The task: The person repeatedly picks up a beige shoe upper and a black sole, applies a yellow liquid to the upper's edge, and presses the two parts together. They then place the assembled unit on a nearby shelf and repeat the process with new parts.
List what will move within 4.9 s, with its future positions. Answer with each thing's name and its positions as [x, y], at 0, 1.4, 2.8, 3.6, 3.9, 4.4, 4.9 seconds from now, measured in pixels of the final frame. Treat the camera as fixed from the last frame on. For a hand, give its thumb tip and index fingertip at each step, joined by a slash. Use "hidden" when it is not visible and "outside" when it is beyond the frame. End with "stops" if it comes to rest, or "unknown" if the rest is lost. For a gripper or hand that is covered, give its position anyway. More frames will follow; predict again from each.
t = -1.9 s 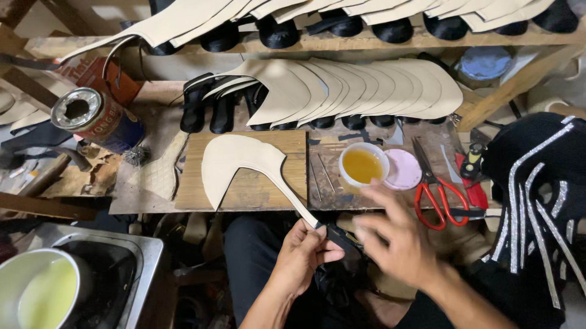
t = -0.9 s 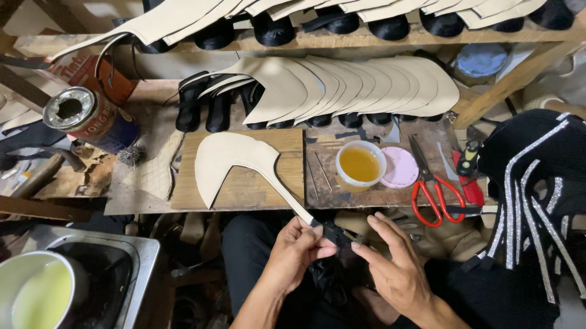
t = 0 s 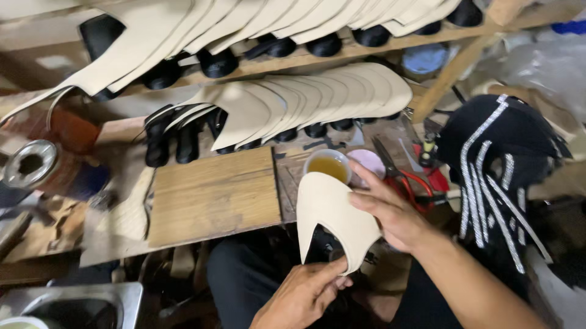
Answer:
beige and black shoe upper with strap: [334, 206] outside hidden hidden hidden hidden hidden
beige and black shoe upper with strap: [485, 133] [485, 133] [491, 137] [445, 138] [347, 189] [290, 237] [309, 263]
left hand: [336, 286]/[351, 255] [382, 260]/[401, 249] outside [421, 226]/[402, 156] [347, 208]/[349, 190] [259, 228]/[264, 219] [291, 228]/[301, 224]
right hand: [355, 198]/[349, 166] outside [508, 138]/[526, 120] [467, 167]/[513, 111] [411, 218]/[416, 159] [317, 200]/[322, 167] [326, 195]/[336, 185]

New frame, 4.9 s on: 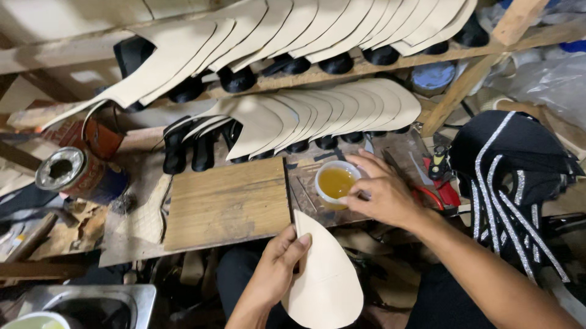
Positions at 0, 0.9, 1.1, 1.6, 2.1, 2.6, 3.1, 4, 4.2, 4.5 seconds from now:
beige and black shoe upper with strap: [325, 274] [333, 290] [338, 289] [331, 275] [323, 266] [323, 267] [327, 274] [304, 257] stops
left hand: [308, 238]/[317, 234] [335, 258]/[341, 253] [335, 255]/[344, 250] [312, 235]/[319, 231] [316, 266]/[321, 252] [312, 270]/[319, 248] [318, 277]/[327, 255] [311, 261]/[316, 247] [309, 262]/[314, 248] [311, 269]/[318, 249]
right hand: [342, 205]/[352, 196] [369, 256]/[351, 257] [366, 252]/[349, 251] [363, 264]/[349, 237] [332, 208]/[335, 180] [363, 256]/[344, 246] [359, 257]/[352, 263] [345, 208]/[349, 196] [346, 207]/[353, 201] [354, 249]/[334, 237]

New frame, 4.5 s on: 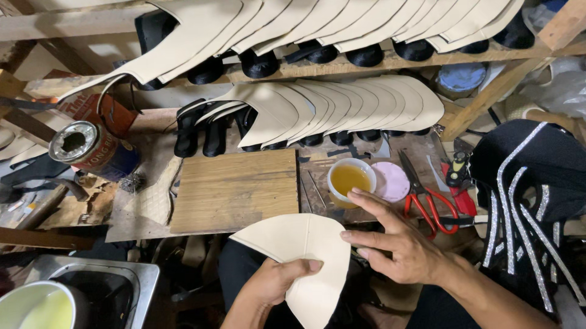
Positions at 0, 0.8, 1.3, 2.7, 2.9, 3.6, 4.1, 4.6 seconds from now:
beige and black shoe upper with strap: [309, 251] [314, 250] [305, 231] [294, 215] [284, 211] [287, 215] [290, 207] [238, 189]
left hand: [317, 267]/[325, 247] [324, 261]/[331, 240] [328, 248]/[327, 232] [311, 232]/[318, 220] [302, 225]/[309, 216] [314, 239]/[321, 232] [314, 232]/[320, 229] [307, 236]/[313, 240]
right hand: [363, 252]/[344, 237] [371, 257]/[352, 252] [353, 247]/[348, 213] [360, 245]/[344, 241] [355, 251]/[344, 232] [350, 247]/[338, 228] [364, 252]/[349, 237] [335, 269]/[335, 236]

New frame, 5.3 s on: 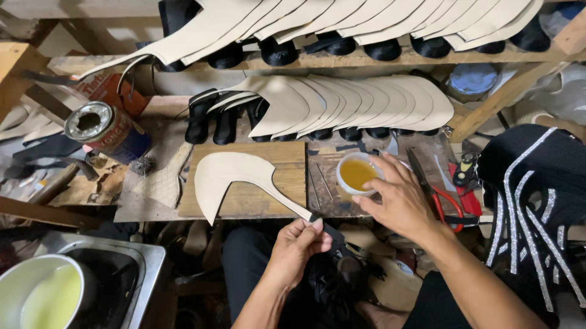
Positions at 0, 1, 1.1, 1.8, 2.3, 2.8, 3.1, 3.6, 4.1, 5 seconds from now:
beige and black shoe upper with strap: [234, 169] [235, 166] [234, 166] [235, 171] [254, 178] [329, 182] [391, 171] outside outside outside
left hand: [318, 223]/[322, 231] [313, 221]/[318, 222] [310, 220]/[316, 222] [320, 241]/[324, 240] [303, 236]/[309, 230] [332, 243]/[337, 211] [362, 248]/[387, 227] [482, 253]/[502, 237] outside outside
right hand: [358, 198]/[370, 189] [359, 247]/[343, 227] [360, 247]/[343, 228] [360, 240]/[347, 225] [361, 240]/[353, 220] [360, 205]/[359, 168] [402, 166]/[412, 124] outside outside outside

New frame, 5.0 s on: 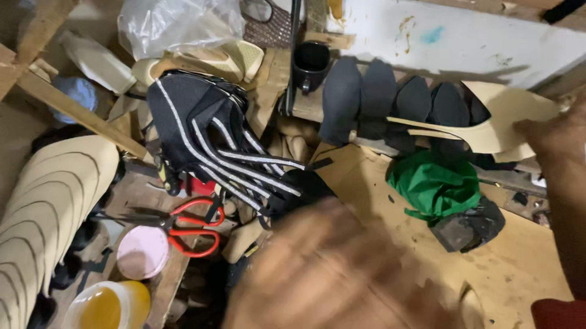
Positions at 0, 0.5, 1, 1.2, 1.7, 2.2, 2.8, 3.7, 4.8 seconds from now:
beige and black shoe upper with strap: [508, 117] [399, 118] [399, 118] [399, 118] [399, 118] hidden hidden hidden hidden
beige and black shoe upper with strap: [190, 114] [190, 114] [187, 99] [181, 98] [92, 118] [140, 283] outside outside outside
left hand: [369, 249]/[369, 221] [225, 160]/[205, 137] [190, 125]/[168, 124] [183, 124]/[171, 122] [118, 143]/[115, 133] [124, 316]/[128, 297] outside outside outside
right hand: [517, 116]/outside [415, 126]/[424, 96] [313, 132]/[304, 104] [284, 138]/[271, 109] [242, 145]/[222, 106] [157, 264]/[119, 209] outside/[95, 307] outside outside

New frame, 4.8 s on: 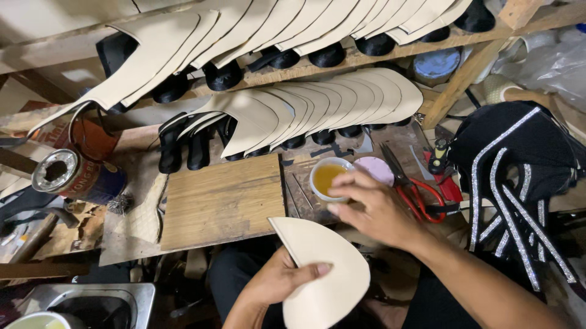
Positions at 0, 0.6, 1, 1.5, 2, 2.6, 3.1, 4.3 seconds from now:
beige and black shoe upper with strap: [330, 270] [318, 256] [330, 243] [329, 245] [323, 251] [313, 246] [313, 247] [291, 242]
left hand: [325, 269]/[331, 256] [310, 254]/[319, 236] [322, 245]/[330, 223] [322, 248]/[334, 229] [319, 254]/[331, 232] [309, 246]/[318, 225] [303, 247]/[313, 226] [303, 245]/[305, 227]
right hand: [333, 215]/[330, 194] [362, 229]/[351, 226] [356, 218]/[332, 210] [354, 209]/[331, 206] [356, 224]/[346, 230] [358, 229]/[347, 231] [355, 236]/[341, 238] [336, 204]/[342, 194]

